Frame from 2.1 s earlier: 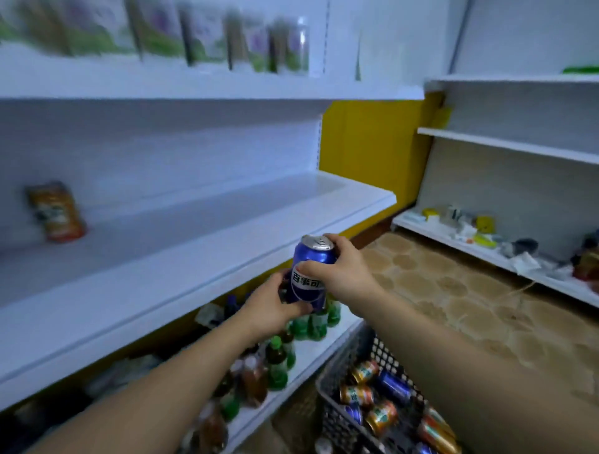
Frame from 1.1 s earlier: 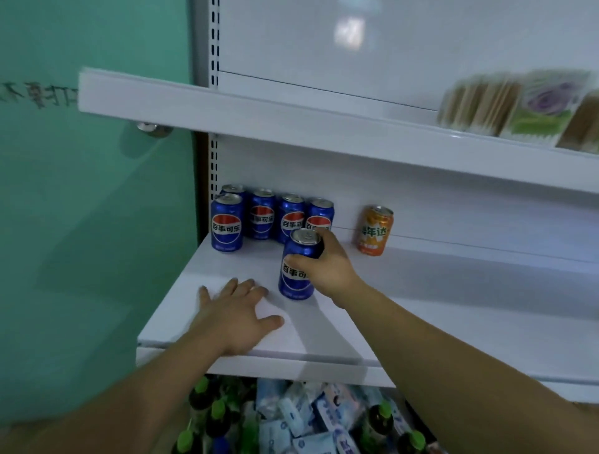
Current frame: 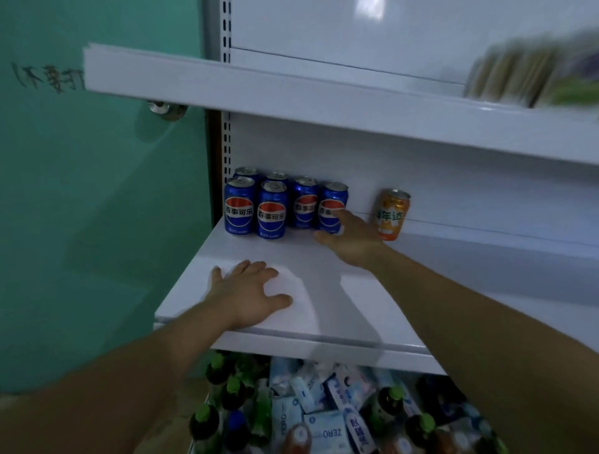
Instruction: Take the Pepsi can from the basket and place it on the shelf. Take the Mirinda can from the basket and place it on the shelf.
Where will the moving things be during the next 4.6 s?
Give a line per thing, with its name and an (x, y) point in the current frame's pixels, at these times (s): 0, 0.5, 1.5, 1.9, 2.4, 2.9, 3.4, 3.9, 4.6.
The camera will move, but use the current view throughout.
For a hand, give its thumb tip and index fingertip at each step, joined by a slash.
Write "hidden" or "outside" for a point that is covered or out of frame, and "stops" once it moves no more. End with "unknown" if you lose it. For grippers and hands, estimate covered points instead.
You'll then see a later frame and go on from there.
orange Mirinda can: hidden hidden outside outside outside outside (487, 313) (434, 245) (421, 221)
left hand: (291, 294)/(277, 265) outside outside outside outside outside (417, 327)/(391, 291) (400, 314)/(377, 277) (420, 320)/(379, 276)
right hand: (314, 229)/(330, 210) outside outside outside outside outside (498, 310)/(521, 274) (442, 240)/(461, 220) (427, 225)/(443, 205)

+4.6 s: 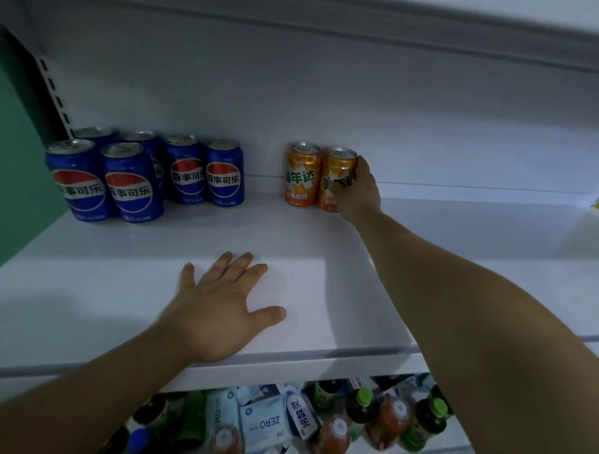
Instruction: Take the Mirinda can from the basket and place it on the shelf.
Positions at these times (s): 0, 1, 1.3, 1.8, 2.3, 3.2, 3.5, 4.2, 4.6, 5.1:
blue Pepsi can: outside outside outside outside outside outside outside (286, 256) (212, 208) (198, 187)
left hand: (289, 311)/(267, 254) outside/(554, 401) outside outside outside outside outside (158, 310)/(157, 265) (156, 306)/(155, 259) (155, 308)/(152, 260)
right hand: (335, 184)/(352, 158) outside outside outside outside outside outside (259, 269)/(286, 219) (173, 214)/(203, 173) (173, 193)/(195, 154)

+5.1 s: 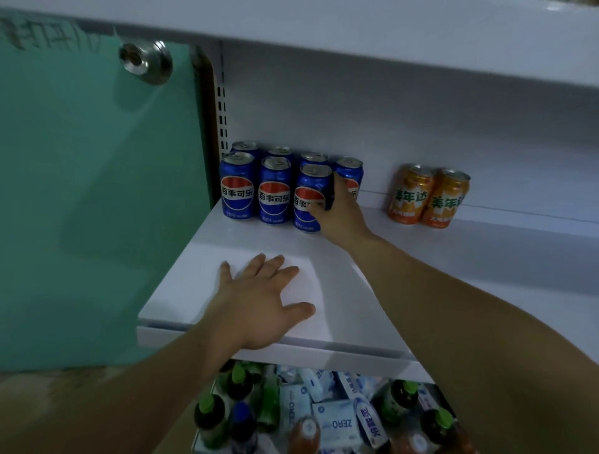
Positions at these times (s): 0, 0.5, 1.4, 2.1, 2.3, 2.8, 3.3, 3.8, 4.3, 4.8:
orange Mirinda can: outside outside outside outside outside outside outside outside (463, 291) (495, 239)
left hand: (310, 300)/(296, 259) (306, 293)/(290, 256) outside outside outside outside outside outside/(585, 360) (390, 320)/(369, 278) (406, 307)/(384, 263)
right hand: (309, 203)/(327, 171) (354, 222)/(373, 199) unknown

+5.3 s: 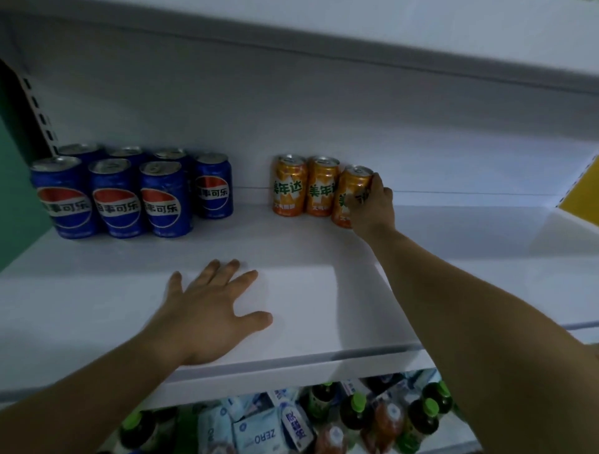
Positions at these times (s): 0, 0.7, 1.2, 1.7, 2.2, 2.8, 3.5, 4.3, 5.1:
orange Mirinda can: outside outside outside outside outside outside outside (380, 245) (388, 196)
left hand: (269, 314)/(256, 261) (268, 306)/(251, 264) outside outside outside outside outside (390, 245)/(385, 195) (396, 195)/(388, 164)
right hand: (352, 195)/(366, 176) (386, 232)/(412, 208) outside outside outside outside (591, 400)/outside (403, 282)/(415, 256) (402, 284)/(413, 267)

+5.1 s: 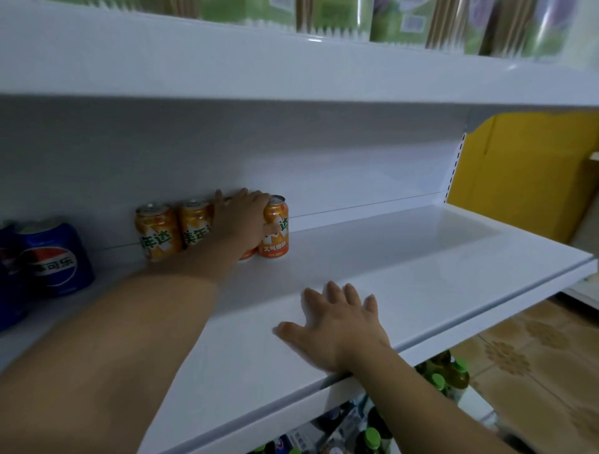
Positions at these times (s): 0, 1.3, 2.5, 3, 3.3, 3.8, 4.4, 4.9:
orange Mirinda can: hidden hidden outside outside (551, 405) (265, 346) (156, 282) (162, 254)
left hand: (279, 223)/(267, 194) outside outside (572, 450)/(543, 393) (578, 415)/(509, 332) (201, 397)/(183, 340) (118, 416)/(112, 352) (119, 415)/(113, 352)
right hand: (280, 324)/(304, 297) outside outside outside/(565, 433) (569, 352)/(547, 335) (239, 330)/(274, 275) (131, 275)/(156, 232) (147, 248)/(170, 216)

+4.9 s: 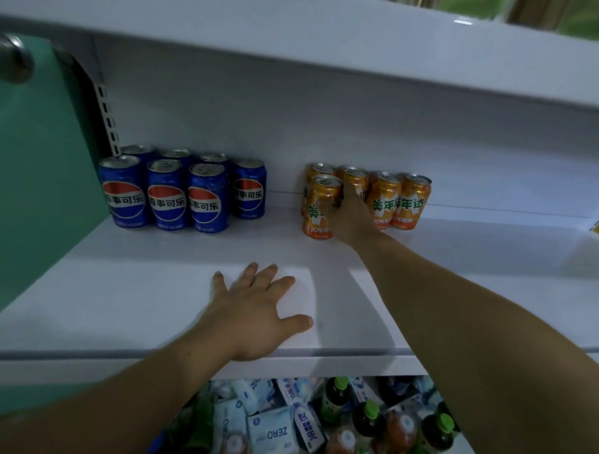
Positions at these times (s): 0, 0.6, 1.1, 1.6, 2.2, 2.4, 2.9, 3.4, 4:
orange Mirinda can: outside outside outside outside outside outside outside (573, 340) (387, 250)
left hand: (308, 314)/(291, 270) (494, 389)/(461, 322) outside outside outside outside outside (505, 371)/(472, 314) (360, 321)/(338, 275)
right hand: (320, 199)/(337, 177) (568, 325)/outside outside outside outside outside outside (570, 323)/outside (390, 246)/(409, 204)

